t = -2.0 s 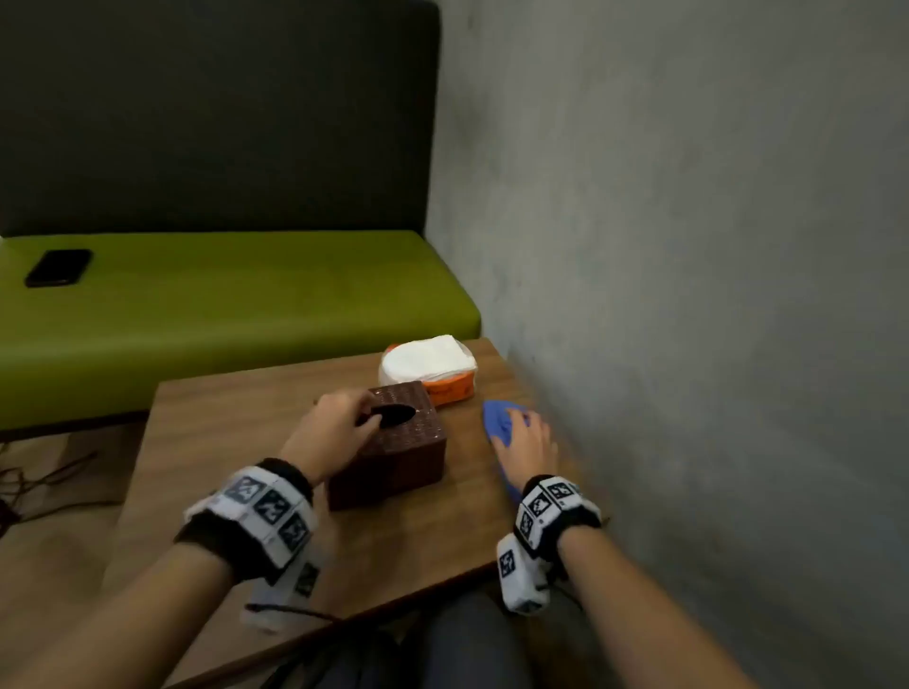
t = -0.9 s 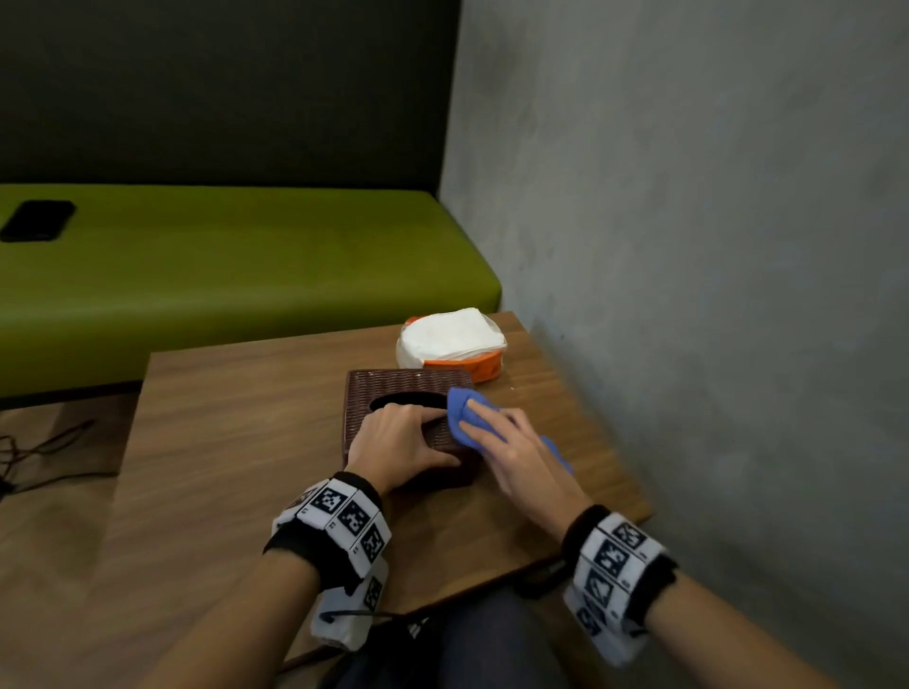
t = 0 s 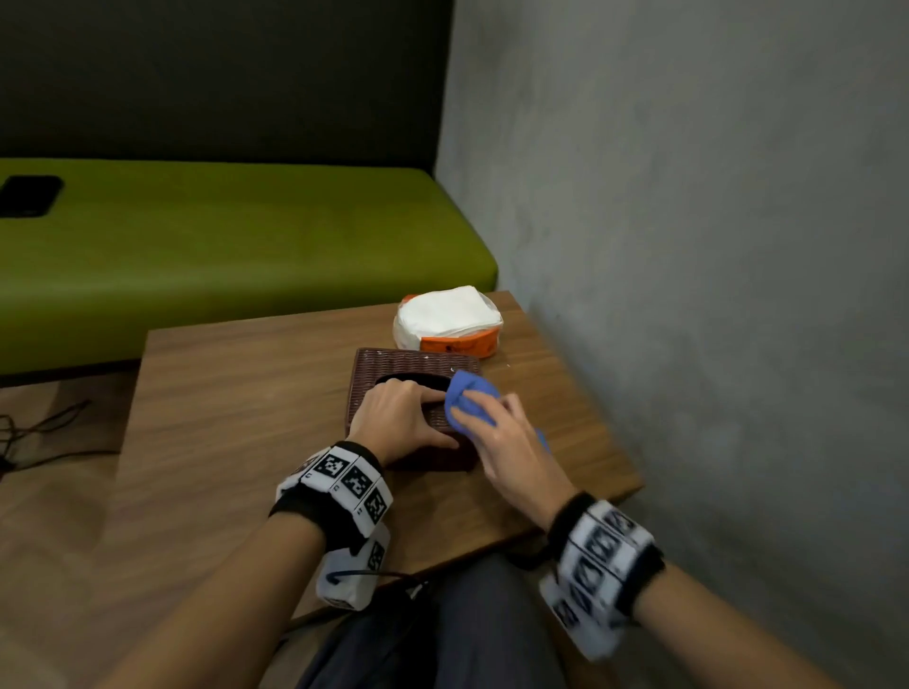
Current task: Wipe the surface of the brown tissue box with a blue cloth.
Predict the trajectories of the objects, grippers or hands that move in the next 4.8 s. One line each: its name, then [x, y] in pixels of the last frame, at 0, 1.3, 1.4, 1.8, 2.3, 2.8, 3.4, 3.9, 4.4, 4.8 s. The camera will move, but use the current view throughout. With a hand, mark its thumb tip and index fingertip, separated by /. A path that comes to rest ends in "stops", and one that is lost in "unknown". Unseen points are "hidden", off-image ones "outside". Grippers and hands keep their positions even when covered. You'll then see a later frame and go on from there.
brown woven tissue box: [415, 403] [428, 404] [437, 411] [447, 418] [409, 394] [427, 403] [428, 410] stops
blue cloth: [470, 398] [473, 421] [482, 403] [483, 388] [476, 380] [459, 399] [466, 385] [477, 393] [477, 385] [487, 383]
left hand: [464, 440]/[457, 392] [468, 449]/[459, 414] [476, 458]/[472, 413] [467, 471]/[465, 413] [476, 432]/[439, 390] [448, 429]/[449, 391] [441, 442]/[449, 392] [434, 447]/[443, 398] [431, 451]/[445, 401] [497, 454]/[463, 404]
right hand: [480, 437]/[457, 411] [484, 469]/[456, 437] [492, 441]/[469, 407] [499, 430]/[476, 402] [499, 420]/[474, 386] [471, 450]/[446, 420] [476, 429]/[454, 401] [495, 433]/[470, 408] [482, 421]/[464, 401] [492, 406]/[478, 385]

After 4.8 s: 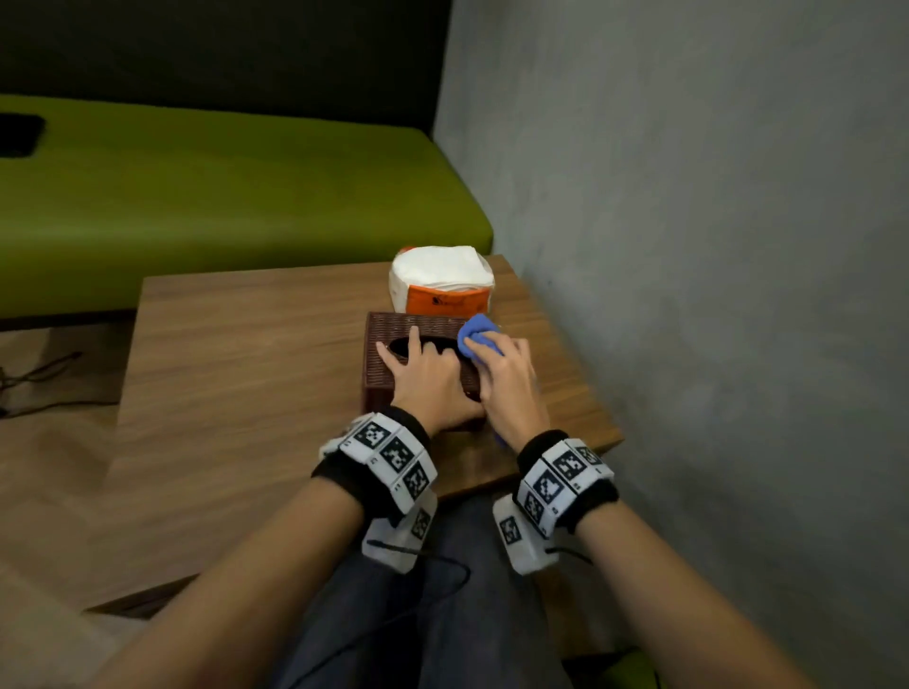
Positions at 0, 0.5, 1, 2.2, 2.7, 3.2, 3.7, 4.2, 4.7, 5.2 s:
brown woven tissue box: [423, 365] [422, 390] [428, 369] [437, 372] [440, 375] [432, 387] [428, 389] [424, 388] [426, 374] [473, 364]
blue cloth: [479, 335] [480, 372] [490, 354] [479, 392] [463, 390] [488, 342] [491, 348] [498, 382] [507, 363] [523, 304]
left hand: [485, 401]/[455, 355] [472, 404]/[432, 396] [492, 425]/[454, 365] [461, 428]/[453, 356] [461, 430]/[457, 371] [422, 433]/[453, 363] [474, 428]/[473, 370] [462, 425]/[470, 367] [494, 427]/[471, 368] [492, 368]/[487, 343]
right hand: [483, 357]/[470, 337] [493, 408]/[470, 389] [496, 384]/[478, 354] [498, 421]/[467, 408] [482, 411]/[457, 404] [492, 367]/[476, 350] [500, 378]/[482, 359] [509, 424]/[486, 397] [510, 387]/[490, 364] [520, 333]/[508, 301]

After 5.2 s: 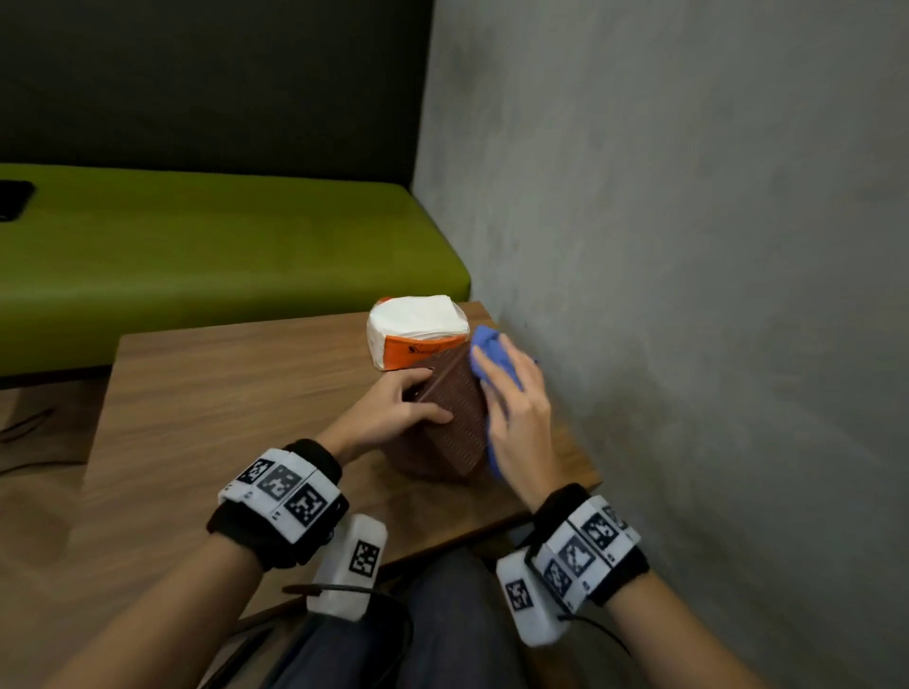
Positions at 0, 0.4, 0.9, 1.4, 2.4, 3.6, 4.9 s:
brown woven tissue box: [443, 415] [442, 425] [416, 414] [442, 429] [434, 441] [422, 449] [418, 430]
blue cloth: [490, 355] [491, 360] [472, 441] [470, 362] [486, 361] [447, 370] [486, 426]
left hand: [460, 420]/[458, 393] [451, 431]/[458, 402] [443, 387]/[420, 405] [441, 427]/[450, 391] [434, 420]/[448, 376] [434, 416]/[452, 379] [487, 408]/[468, 357]
right hand: [488, 383]/[476, 352] [483, 410]/[465, 372] [466, 409]/[454, 380] [464, 395]/[452, 365] [486, 400]/[472, 360] [465, 418]/[438, 377] [483, 405]/[469, 372]

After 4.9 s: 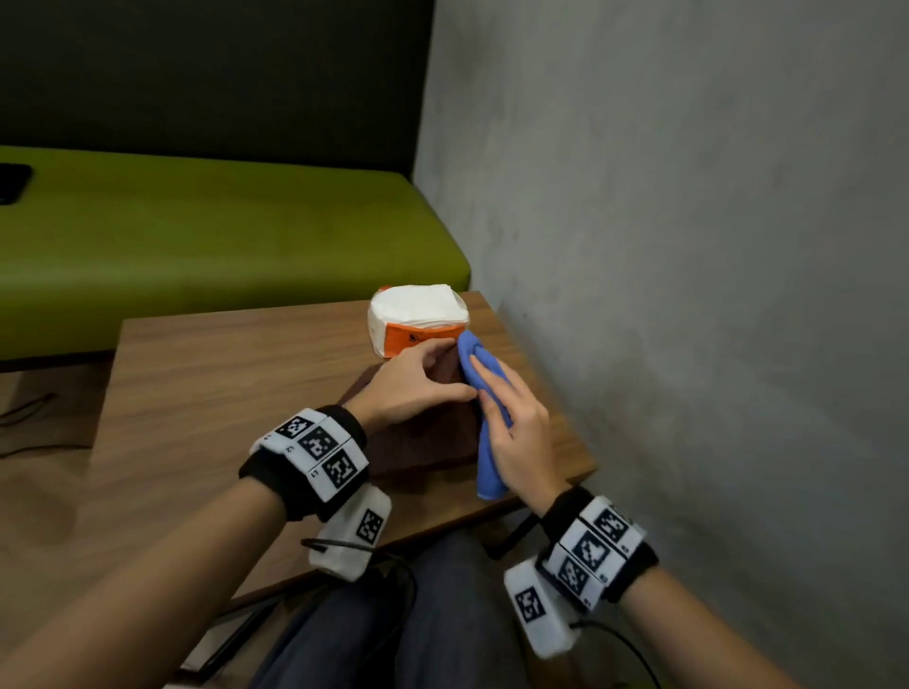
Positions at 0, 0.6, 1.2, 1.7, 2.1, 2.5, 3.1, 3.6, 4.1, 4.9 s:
brown woven tissue box: [419, 415] [445, 403] [438, 396] [437, 408] [439, 404] [453, 426] [435, 423] [424, 429] [436, 419] [431, 413]
blue cloth: [486, 412] [490, 328] [501, 403] [487, 385] [490, 367] [527, 393] [491, 388] [466, 389] [420, 398] [432, 387]
left hand: [487, 393]/[469, 345] [466, 395]/[470, 333] [488, 380]/[468, 342] [483, 372]/[473, 349] [472, 381]/[479, 349] [416, 360]/[432, 394] [419, 357]/[429, 344] [413, 394]/[393, 348] [415, 449]/[383, 359] [418, 444]/[392, 363]
right hand: [483, 392]/[470, 359] [497, 357]/[486, 332] [503, 365]/[485, 343] [490, 388]/[473, 357] [500, 394]/[484, 355] [532, 360]/[512, 363] [507, 360]/[501, 347] [457, 374]/[446, 348] [418, 427]/[401, 407] [432, 405]/[412, 389]

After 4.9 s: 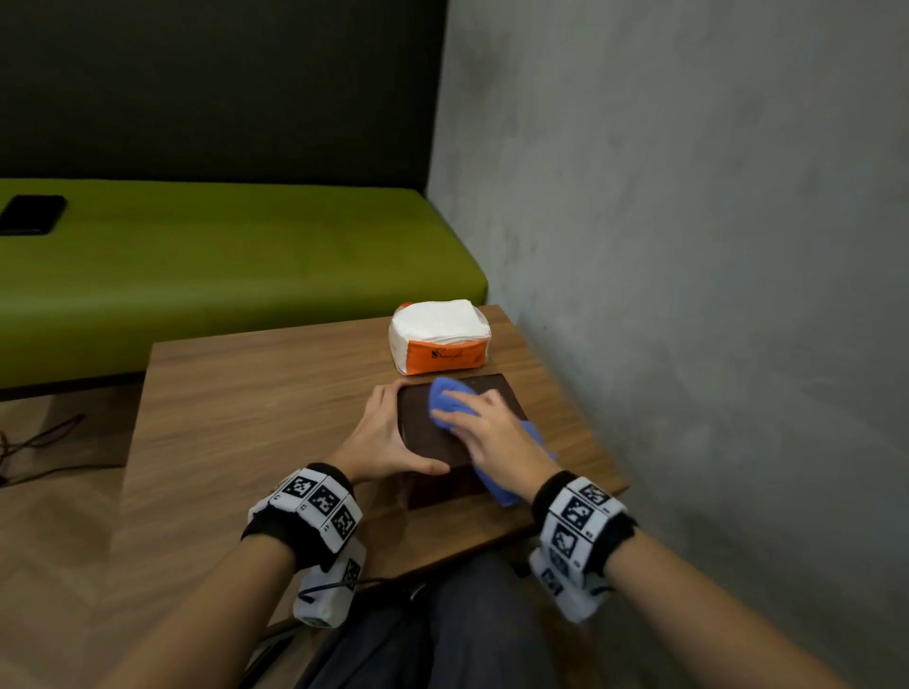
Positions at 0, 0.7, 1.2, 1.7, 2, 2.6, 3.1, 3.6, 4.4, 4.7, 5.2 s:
brown woven tissue box: [457, 432] [457, 425] [454, 415] [463, 417] [439, 422] [444, 411] [418, 414] [417, 417] [411, 427] [410, 412] [465, 429]
blue cloth: [457, 405] [467, 416] [489, 391] [437, 407] [465, 410] [493, 394] [482, 414] [457, 420] [462, 383] [502, 425] [520, 426]
left hand: [446, 465]/[415, 381] [433, 471]/[420, 386] [436, 464]/[424, 384] [423, 460]/[415, 382] [392, 453]/[408, 370] [457, 461]/[428, 371] [461, 453]/[441, 372] [437, 468]/[440, 381] [441, 463]/[438, 398] [471, 441]/[410, 371] [441, 403]/[458, 414]
right hand: [457, 423]/[437, 407] [498, 466]/[463, 432] [491, 415]/[474, 387] [450, 449]/[419, 420] [476, 447]/[453, 427] [500, 419]/[483, 397] [498, 452]/[477, 417] [474, 457]/[446, 432] [465, 387]/[446, 371] [496, 403]/[479, 388] [520, 401]/[510, 379]

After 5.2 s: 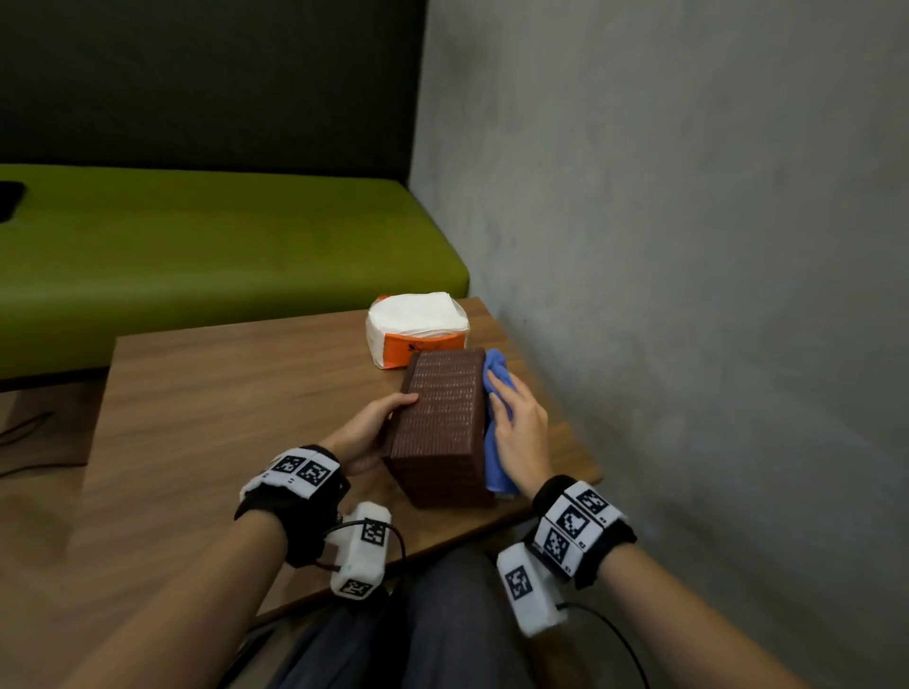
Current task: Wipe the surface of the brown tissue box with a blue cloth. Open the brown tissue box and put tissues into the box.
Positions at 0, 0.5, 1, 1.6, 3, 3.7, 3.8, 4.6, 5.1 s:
brown woven tissue box: [440, 423] [406, 434] [423, 425] [428, 423] [391, 439] [397, 423] [398, 423] [413, 425] [434, 375]
blue cloth: [496, 419] [425, 409] [463, 366] [462, 369] [524, 427] stops
left hand: [416, 397]/[434, 408] [413, 392]/[406, 402] [412, 396]/[409, 388] [414, 407]/[390, 386] [396, 400]/[398, 399] [373, 433]/[349, 351] [373, 476]/[350, 362] [377, 498]/[345, 375] [350, 498]/[342, 397]
right hand: [496, 394]/[486, 373] [437, 436]/[411, 406] [473, 400]/[452, 363] [474, 416]/[454, 367] [435, 368]/[434, 341] [362, 452]/[383, 415] [363, 453]/[387, 414] [389, 458]/[404, 418] [448, 369]/[456, 353]

